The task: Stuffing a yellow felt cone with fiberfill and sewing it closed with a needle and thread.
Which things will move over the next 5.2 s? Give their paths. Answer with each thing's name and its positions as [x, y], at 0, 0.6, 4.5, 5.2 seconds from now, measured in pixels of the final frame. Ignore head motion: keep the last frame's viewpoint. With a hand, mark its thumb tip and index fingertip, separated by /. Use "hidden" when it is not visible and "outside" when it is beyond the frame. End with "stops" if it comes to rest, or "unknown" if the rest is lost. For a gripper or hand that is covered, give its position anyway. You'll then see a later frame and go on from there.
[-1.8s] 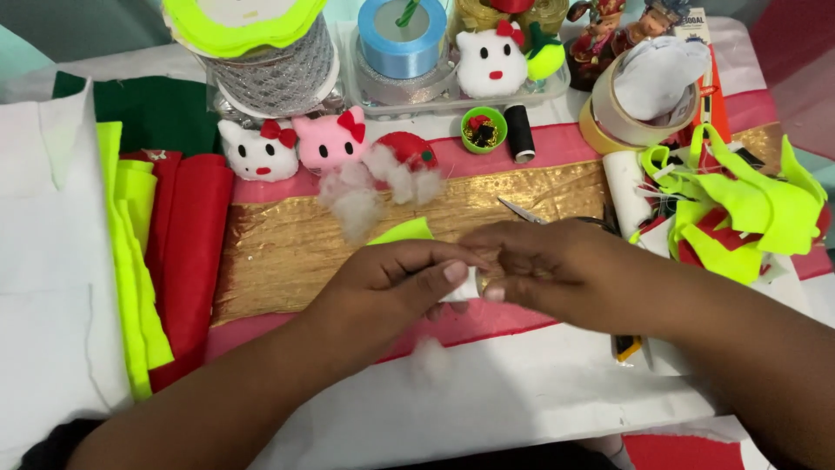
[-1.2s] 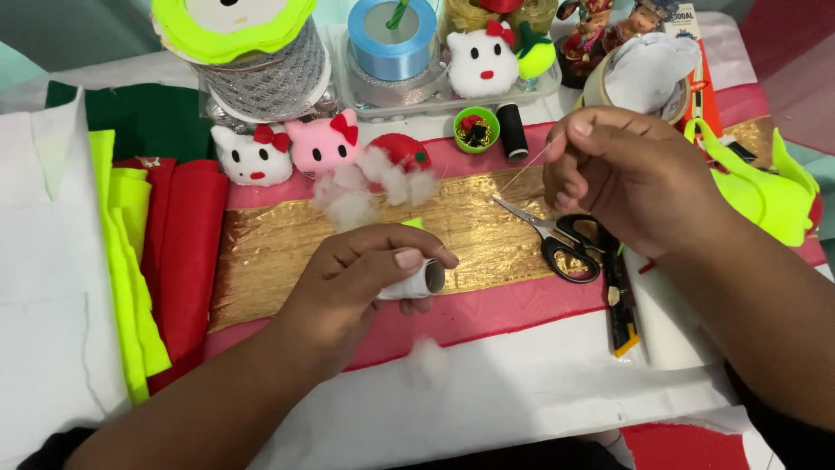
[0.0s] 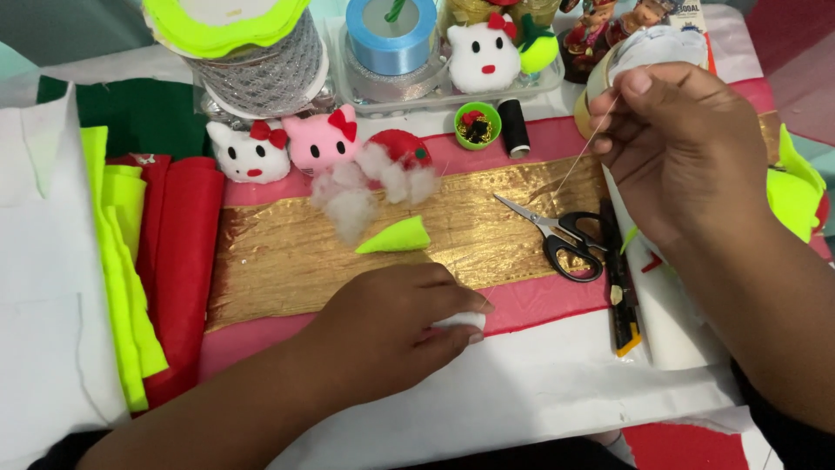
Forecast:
white thread spool: [457, 324] [450, 289] [463, 294] [457, 333]
strand of white thread: [587, 144] [607, 136] hidden [471, 260]
left hand: [475, 330]/[483, 311] [461, 313]/[469, 247] [428, 307]/[449, 287] [450, 283]/[454, 249]
right hand: [630, 78]/[631, 92] [714, 23]/[724, 53] unknown

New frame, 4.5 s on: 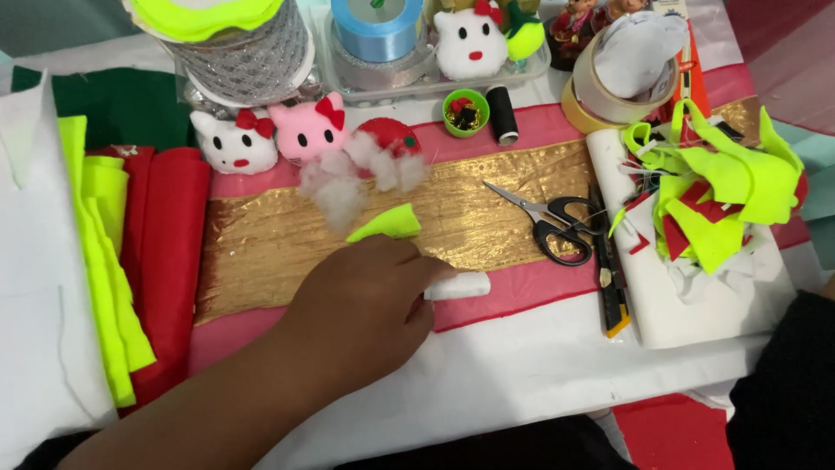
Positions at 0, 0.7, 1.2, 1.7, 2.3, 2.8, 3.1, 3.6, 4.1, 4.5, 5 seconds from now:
white thread spool: [458, 286] [451, 330] stops
strand of white thread: hidden [465, 251] [459, 274] [461, 271] [471, 249] [462, 254] hidden hidden hidden hidden hidden
left hand: [422, 300]/[443, 280] [445, 274]/[448, 241] [454, 280]/[445, 271] [434, 266]/[438, 269] [391, 304]/[406, 302] [395, 294]/[413, 292] [395, 295]/[412, 291] [398, 299]/[405, 300] [406, 291]/[405, 305] [390, 303]/[396, 305] [422, 290]/[415, 299]

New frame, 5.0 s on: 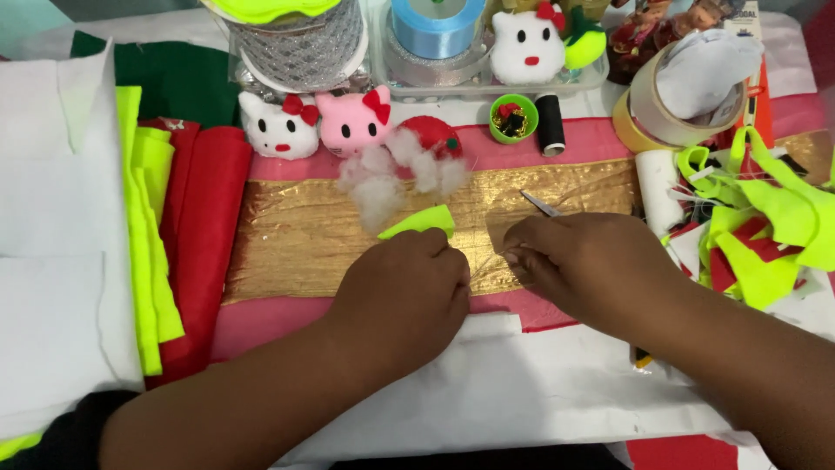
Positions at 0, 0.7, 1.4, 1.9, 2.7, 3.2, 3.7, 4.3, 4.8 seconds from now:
left hand: [456, 285]/[447, 293] [425, 293]/[436, 297] [443, 287]/[437, 298] [428, 292]/[440, 292] [435, 289]/[447, 292] [501, 284]/[506, 286] [517, 305]/[536, 306] [545, 280]/[556, 239] [530, 261]/[537, 229]
right hand: [524, 260]/[517, 245] [532, 274]/[524, 289] [497, 277]/[512, 282] [506, 277]/[517, 286] [505, 278]/[521, 292] [531, 280]/[530, 284] [556, 284]/[557, 281] [538, 273]/[531, 272] [549, 264]/[532, 260]

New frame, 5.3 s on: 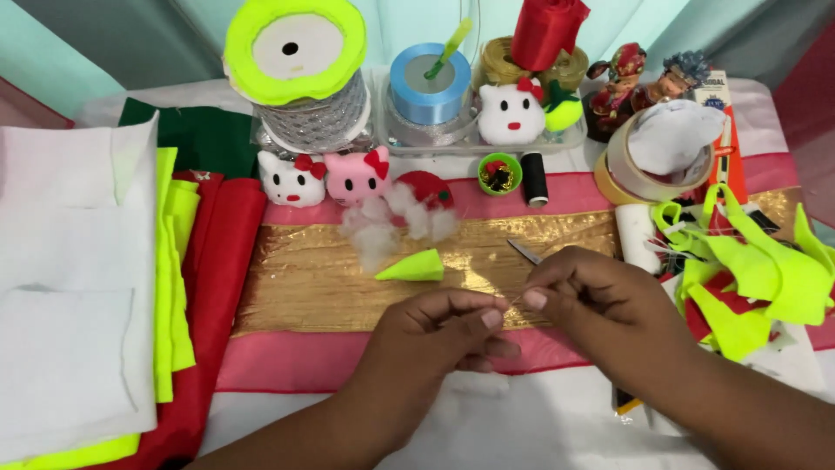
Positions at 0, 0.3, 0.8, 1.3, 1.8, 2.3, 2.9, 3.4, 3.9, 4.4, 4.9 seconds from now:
sewing needle: [510, 304] [513, 315] [510, 312] [508, 309] [510, 317] stops
strand of white thread: [517, 300] [518, 300] [520, 299] [522, 298] [518, 315] [518, 320] [518, 321] [517, 321] [510, 315] stops
left hand: [497, 317]/[503, 306] [500, 324]/[509, 317] [499, 324]/[511, 319] [505, 333]/[519, 324] [508, 338]/[520, 329] [511, 341]/[519, 330] [511, 341]/[519, 333] [512, 344]/[521, 333] [510, 340]/[515, 332] [505, 337]/[512, 333] [509, 336]/[520, 333]
right hand: [530, 297]/[529, 303] [547, 283]/[549, 291] [549, 266]/[549, 274] [543, 298]/[545, 296] [537, 328]/[536, 328] [535, 329]/[533, 327] [534, 332]/[530, 327] [532, 328]/[528, 326] [527, 323]/[519, 322] [521, 314]/[513, 318] [519, 325]/[501, 304]

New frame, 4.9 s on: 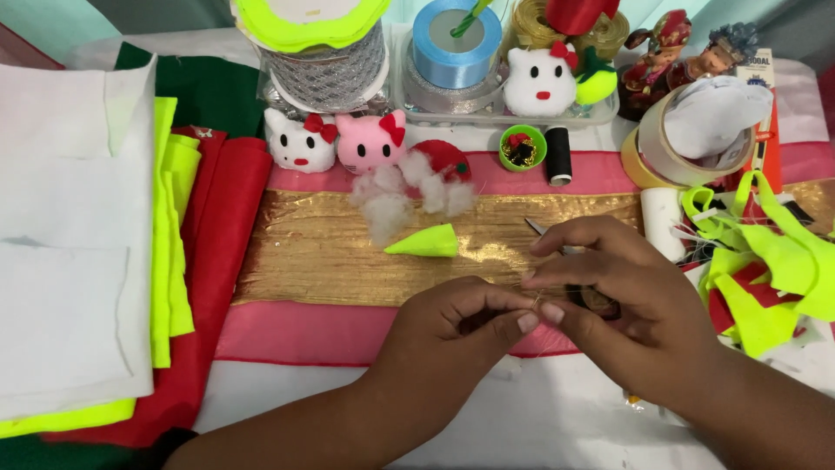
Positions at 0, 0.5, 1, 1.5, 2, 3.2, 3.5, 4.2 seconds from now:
sewing needle: [536, 302] [540, 302] [524, 297] [472, 231] hidden hidden hidden [516, 272]
strand of white thread: [534, 295] [544, 296] [631, 221] [629, 172] [610, 119] hidden hidden [527, 269]
left hand: [533, 316]/[543, 313] [533, 319]/[541, 316] [517, 305]/[519, 308] [449, 249]/[470, 245] [343, 154]/[340, 148] [496, 265]/[480, 274] [520, 295]/[512, 304] [500, 258]/[471, 315]
right hand: [545, 305]/[528, 282] [553, 293]/[542, 288] [715, 179]/[712, 181] outside outside [609, 231]/[601, 232] [520, 325]/[522, 289] [554, 265]/[550, 263]

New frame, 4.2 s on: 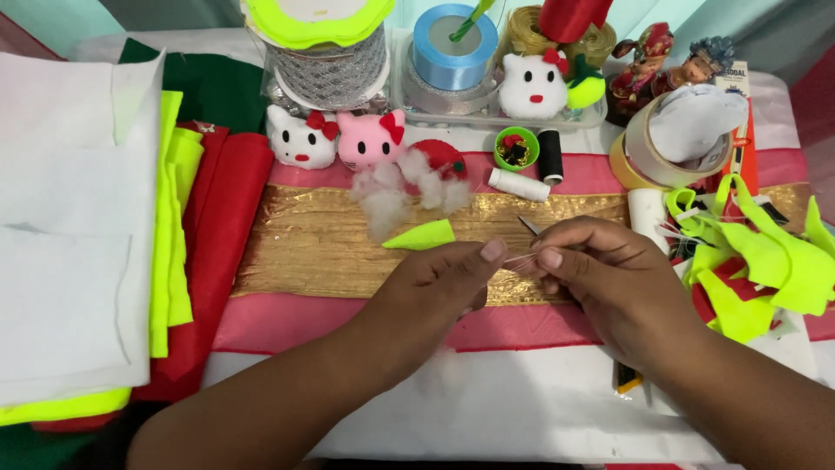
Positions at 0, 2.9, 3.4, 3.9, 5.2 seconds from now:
strand of white thread: [522, 257] [662, 185] [653, 204] [639, 199] [694, 266]
left hand: [497, 244]/[469, 299] [467, 227]/[478, 244] [469, 234]/[480, 253] [499, 268]/[498, 259] [550, 376]/[560, 347]
right hand: [547, 255]/[544, 254] [798, 191]/[796, 179] unknown

